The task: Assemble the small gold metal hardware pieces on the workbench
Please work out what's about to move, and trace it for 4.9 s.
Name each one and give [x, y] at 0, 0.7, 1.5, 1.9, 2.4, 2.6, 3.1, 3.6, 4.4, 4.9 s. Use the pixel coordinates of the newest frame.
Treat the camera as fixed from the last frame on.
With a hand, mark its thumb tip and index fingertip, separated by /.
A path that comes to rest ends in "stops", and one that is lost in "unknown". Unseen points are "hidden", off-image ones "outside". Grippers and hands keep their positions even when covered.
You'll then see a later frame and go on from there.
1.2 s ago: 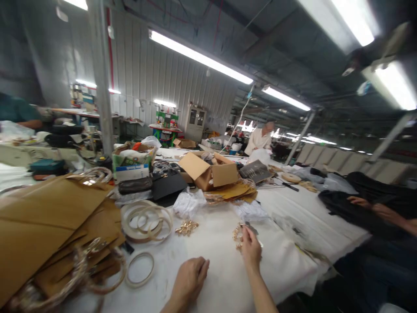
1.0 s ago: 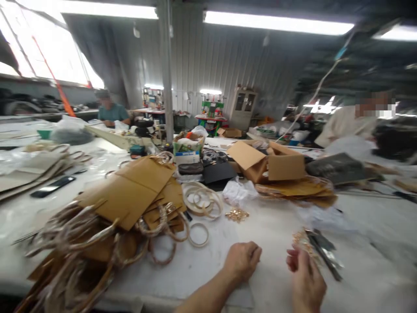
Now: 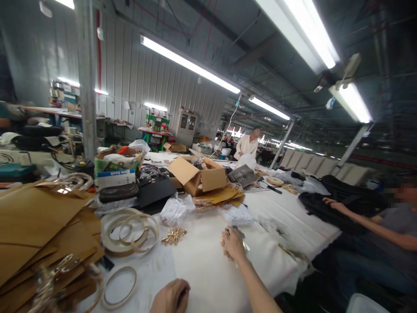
small thin tape roll: [119, 287] [119, 287] [119, 288] [120, 293] [122, 295] [123, 297] [122, 297] [122, 295] [115, 290] [113, 297]
right hand: [223, 233]/[224, 228] [196, 265]/[201, 255] [133, 298]/[131, 276] [132, 296]/[135, 293] [147, 309]/outside [149, 304]/[148, 309] [146, 308]/[143, 298] [151, 307]/[142, 305] [169, 296]/[167, 300] [203, 286]/[203, 285]

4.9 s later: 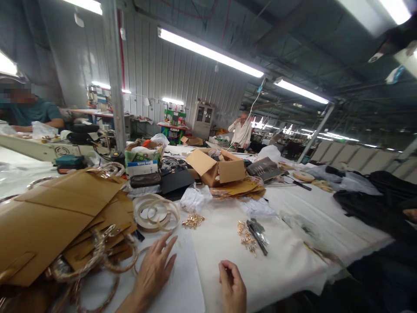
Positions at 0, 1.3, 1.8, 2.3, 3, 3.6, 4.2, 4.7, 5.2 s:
small gold metal fitting: hidden [211, 235] [206, 247] [213, 252] [209, 250] [211, 250] [215, 257] stops
left hand: [172, 252]/[178, 236] [211, 234]/[210, 238] [207, 251]/[204, 249] [211, 252]/[209, 245] [209, 250]/[209, 249] [210, 252]/[211, 245] [214, 256]/[217, 252] [214, 259]/[217, 252] [212, 254]/[216, 252]
right hand: [221, 265]/[220, 265] [215, 265]/[213, 264] [220, 254]/[219, 250] [219, 257]/[216, 251] [213, 259]/[214, 259] [214, 257]/[213, 254] [220, 254]/[217, 255] [221, 257]/[217, 255] [226, 257]/[224, 254]

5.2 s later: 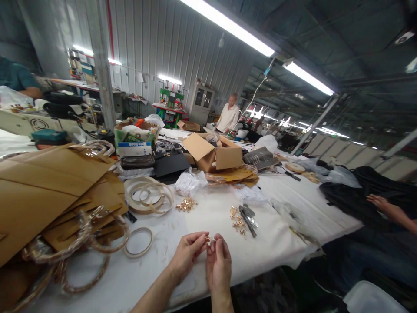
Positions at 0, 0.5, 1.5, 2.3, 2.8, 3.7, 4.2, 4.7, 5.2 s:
small thin tape roll: [138, 242] [138, 242] [138, 242] [137, 243] [136, 240] [147, 243] stops
small gold metal fitting: [210, 241] [208, 241] [230, 210] hidden hidden hidden hidden hidden hidden
left hand: [205, 237]/[209, 234] [209, 238]/[213, 240] [213, 248]/[218, 260] [145, 248]/[151, 238] [155, 244]/[161, 244] [161, 244]/[169, 229] [163, 232]/[166, 231] [188, 210]/[189, 207] [200, 217]/[198, 219]
right hand: [219, 239]/[217, 236] [212, 243]/[208, 239] [226, 211]/[228, 212] [155, 238]/[150, 233] [164, 244]/[158, 243] [211, 235]/[210, 234] [213, 237]/[213, 236] [210, 237]/[209, 236] [215, 235]/[214, 234]

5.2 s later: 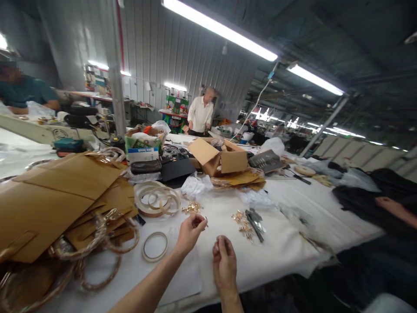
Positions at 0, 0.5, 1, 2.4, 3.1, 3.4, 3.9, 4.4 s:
small gold metal fitting: [206, 221] [208, 239] [208, 238] [209, 240] [240, 220] [245, 211] hidden hidden
left hand: [206, 221]/[204, 223] [208, 241]/[206, 242] [208, 242]/[204, 243] [210, 245]/[208, 243] unknown
right hand: [221, 239]/[220, 239] [215, 244]/[214, 242] [214, 245]/[214, 245] [215, 241]/[209, 240] [240, 222]/[235, 227] [247, 207]/[246, 213] [233, 205]/[233, 203] [172, 233]/[165, 224]

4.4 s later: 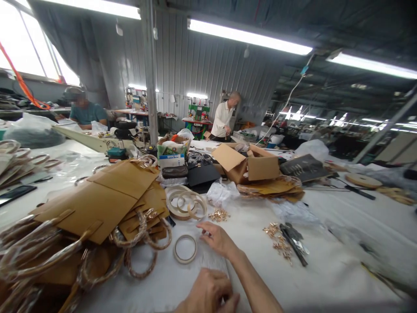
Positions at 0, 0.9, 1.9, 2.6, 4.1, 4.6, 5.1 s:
small thin tape roll: [185, 249] [188, 242] [178, 244] stops
small gold metal fitting: hidden hidden hidden [230, 227] [235, 247] stops
left hand: [235, 294]/[234, 304] [203, 245]/[205, 248] [218, 227]/[222, 217] [233, 225]/[233, 225] [236, 245]/[238, 246] stops
right hand: [202, 237]/[195, 227] [208, 245]/[205, 244] [256, 250]/[254, 249] [253, 249]/[252, 245] [238, 251]/[236, 247] [240, 251]/[237, 249] [241, 253]/[238, 247]

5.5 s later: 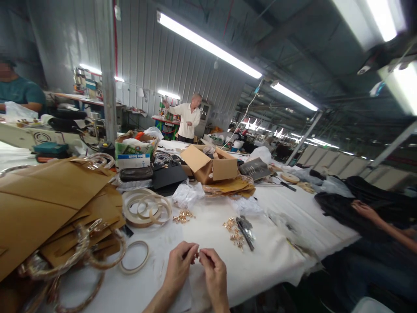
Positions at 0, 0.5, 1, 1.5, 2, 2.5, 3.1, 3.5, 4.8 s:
small gold metal fitting: [197, 253] [230, 218] [222, 217] hidden hidden hidden hidden hidden hidden
left hand: [198, 245]/[201, 252] [204, 250]/[206, 260] [205, 257]/[205, 262] [169, 259]/[172, 266] [147, 260]/[154, 255] [154, 258]/[155, 262] [165, 241]/[167, 225] [193, 214]/[195, 215] [206, 249]/[209, 245]
right hand: [202, 253]/[199, 254] [229, 217]/[227, 218] [223, 217]/[221, 214] [159, 255]/[153, 245] [157, 256]/[149, 258] [158, 261]/[155, 258] [219, 246]/[218, 245] [217, 247]/[217, 246] unknown

